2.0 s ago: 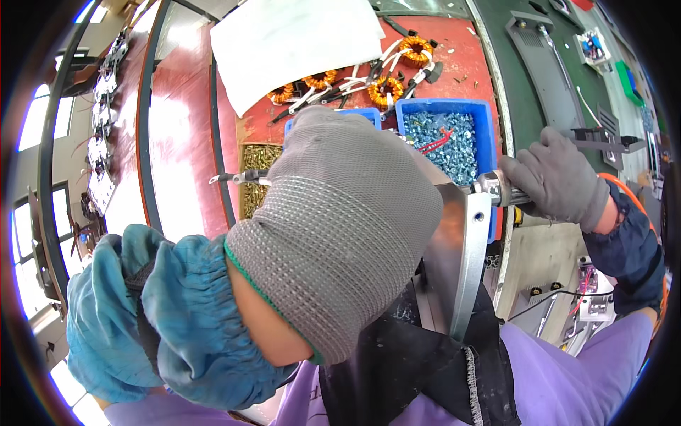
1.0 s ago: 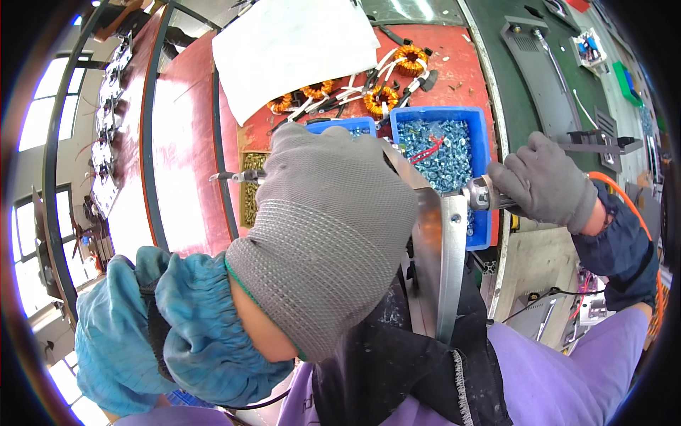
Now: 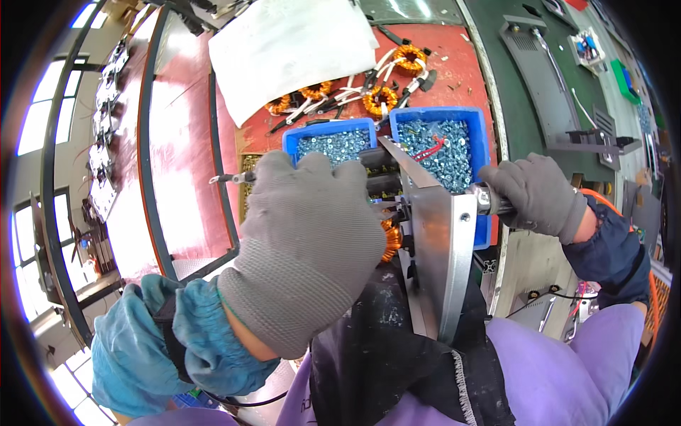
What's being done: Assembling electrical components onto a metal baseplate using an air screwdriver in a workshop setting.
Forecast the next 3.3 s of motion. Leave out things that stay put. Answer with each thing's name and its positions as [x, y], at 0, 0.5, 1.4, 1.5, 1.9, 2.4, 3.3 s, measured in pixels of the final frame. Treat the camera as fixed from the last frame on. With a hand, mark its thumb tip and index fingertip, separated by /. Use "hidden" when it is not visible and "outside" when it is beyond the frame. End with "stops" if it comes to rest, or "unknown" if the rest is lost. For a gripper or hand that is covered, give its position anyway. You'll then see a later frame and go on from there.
air screwdriver with orange hose: [498, 200] [497, 212] [484, 199] [482, 197] [475, 210] [462, 224] [454, 224]
green-handled pliers: [381, 208] [364, 203] [366, 205] [366, 205] [367, 206] hidden hidden
left hand: [338, 240]/[330, 231] [328, 238]/[329, 223] [337, 234]/[345, 215] [340, 229]/[344, 211] [324, 238]/[333, 214] [321, 238]/[336, 210] [306, 237]/[330, 187]
right hand: [501, 212]/[482, 169] [515, 222]/[480, 178] [500, 187]/[460, 172] [496, 189]/[461, 169] [487, 232]/[462, 183] [493, 234]/[494, 230] [461, 240]/[451, 227]

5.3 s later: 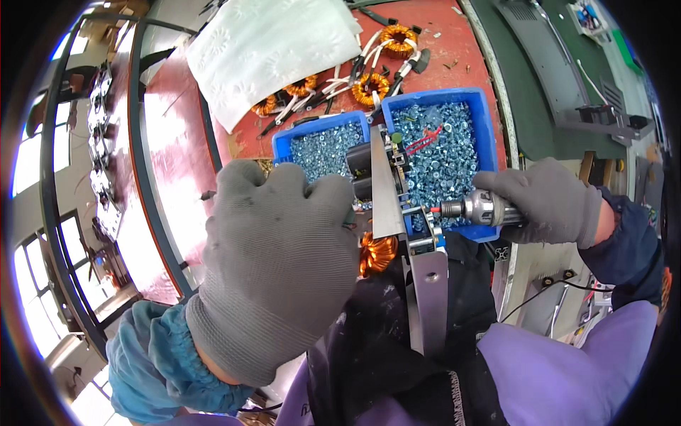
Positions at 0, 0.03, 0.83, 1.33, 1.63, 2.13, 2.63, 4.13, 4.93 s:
air screwdriver with orange hose: [498, 209] [497, 208] [492, 201] [489, 200] hidden hidden hidden hidden [480, 208]
green-handled pliers: [354, 220] [355, 220] [360, 218] [260, 165] [279, 143] [271, 130] stops
metal baseplate with circuit boards and copper coil: [413, 256] [413, 256] [413, 256] [413, 256] [413, 256] [413, 256] [413, 256] [447, 247] [430, 241]
left hand: [317, 244]/[332, 220] [321, 241]/[334, 217] [310, 252]/[315, 234] [259, 184]/[246, 186] [289, 162]/[277, 164] [344, 204]/[341, 200] [352, 211]/[344, 202] [390, 210]/[368, 195] [390, 207]/[375, 193]
right hand: [510, 236]/[479, 182] [510, 235]/[480, 181] [489, 226]/[473, 172] [489, 228]/[474, 177] [495, 232]/[481, 185] [489, 241]/[480, 188] [489, 231]/[479, 184] [504, 225]/[504, 228] [500, 234]/[498, 241]

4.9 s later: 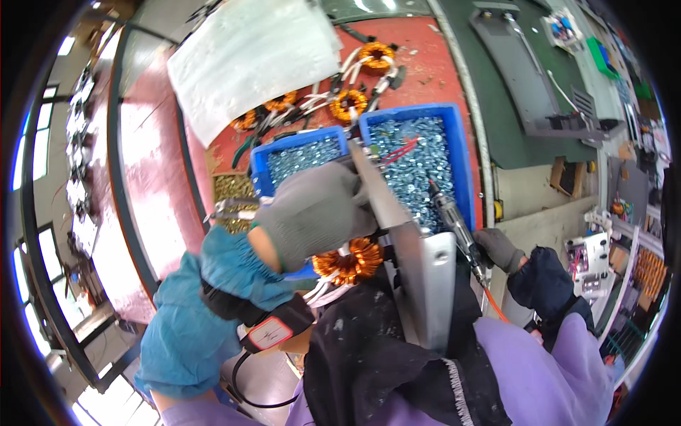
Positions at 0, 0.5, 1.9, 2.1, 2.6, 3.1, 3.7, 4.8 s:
air screwdriver with orange hose: [451, 216] [442, 229] [439, 226] [464, 231] [461, 225] [461, 225] [458, 198] [482, 193]
metal baseplate with circuit boards and copper coil: [410, 250] [366, 254] [375, 253] [358, 256] [358, 267] [373, 264] [364, 269] [418, 256]
left hand: [369, 220]/[351, 207] [335, 234]/[328, 192] [352, 238]/[346, 191] [321, 245]/[320, 209] [323, 244]/[323, 198] [356, 262]/[362, 214] [383, 246]/[384, 216] [346, 247]/[355, 216]
right hand: [472, 239]/[470, 246] [456, 245]/[456, 260] [437, 243]/[452, 221] [457, 253]/[446, 234] [469, 258]/[463, 203] [470, 255]/[462, 202] [478, 196]/[457, 170] [500, 209]/[473, 165]

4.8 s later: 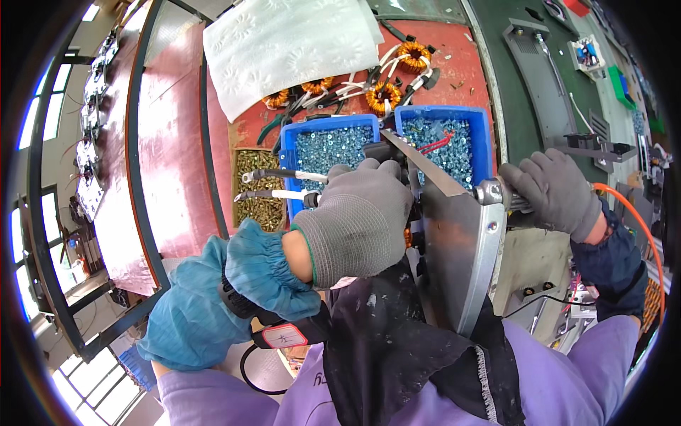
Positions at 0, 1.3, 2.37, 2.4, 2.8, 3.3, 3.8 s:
green-handled pliers: [275, 125] [275, 125] [275, 125] [275, 125] [275, 125] [261, 121] [246, 117]
left hand: [383, 224]/[393, 198] [400, 206]/[391, 192] [401, 190]/[389, 186] [401, 189]/[388, 186] [368, 184]/[369, 170] [273, 132]/[265, 119] [253, 141]/[254, 139]
right hand: [522, 215]/[505, 168] [515, 199]/[495, 160] [510, 201]/[495, 165] [510, 202]/[495, 164] [512, 214]/[493, 161] [509, 228]/[500, 177] [508, 230]/[500, 179]

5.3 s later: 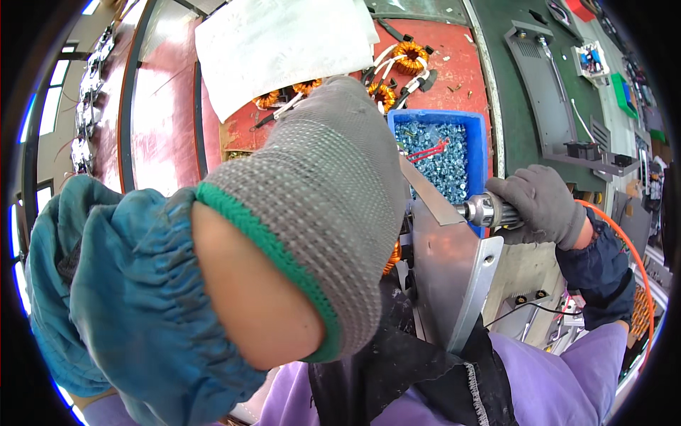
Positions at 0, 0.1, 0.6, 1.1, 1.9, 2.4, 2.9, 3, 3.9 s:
air screwdriver with orange hose: [502, 211] [501, 212] [501, 206] [502, 203] [477, 217] [453, 237] [443, 231] [438, 235] [444, 237]
green-handled pliers: hidden hidden hidden hidden [392, 199] [350, 181] [342, 183] [339, 185] [334, 188]
left hand: [332, 199]/[328, 191] [329, 198]/[326, 191] [352, 213]/[348, 206] [358, 219]/[355, 208] [338, 220]/[340, 209] [312, 221]/[312, 211] [297, 230]/[308, 211] [295, 228]/[305, 210] [295, 229]/[302, 219]
right hand: [503, 237]/[490, 182] [503, 239]/[489, 183] [507, 220]/[493, 176] [507, 207]/[496, 173] [499, 250]/[482, 212] [478, 250]/[488, 247] [465, 250]/[467, 244] [455, 256]/[460, 246] [435, 259]/[435, 234]

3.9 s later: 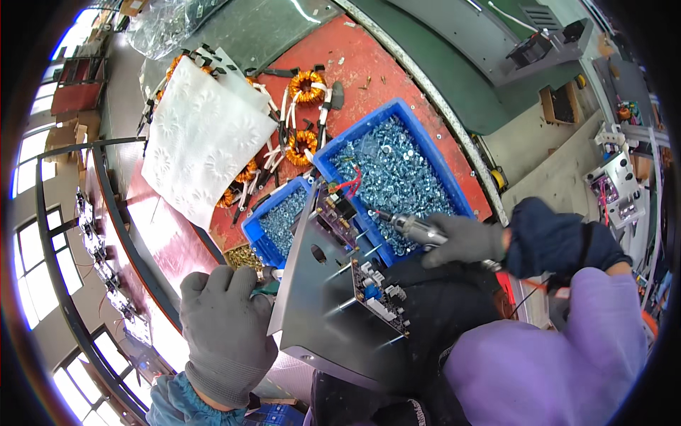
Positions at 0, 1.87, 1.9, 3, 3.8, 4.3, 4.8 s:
air screwdriver with orange hose: [431, 235] [441, 216] [441, 216] [443, 218] [444, 212] [426, 210] [449, 199]
right hand: [425, 266]/[426, 233] [469, 199]/[440, 183] [470, 201]/[439, 183] [485, 218]/[438, 192] [482, 211]/[434, 184] [443, 180]/[428, 174] [476, 197]/[435, 174]

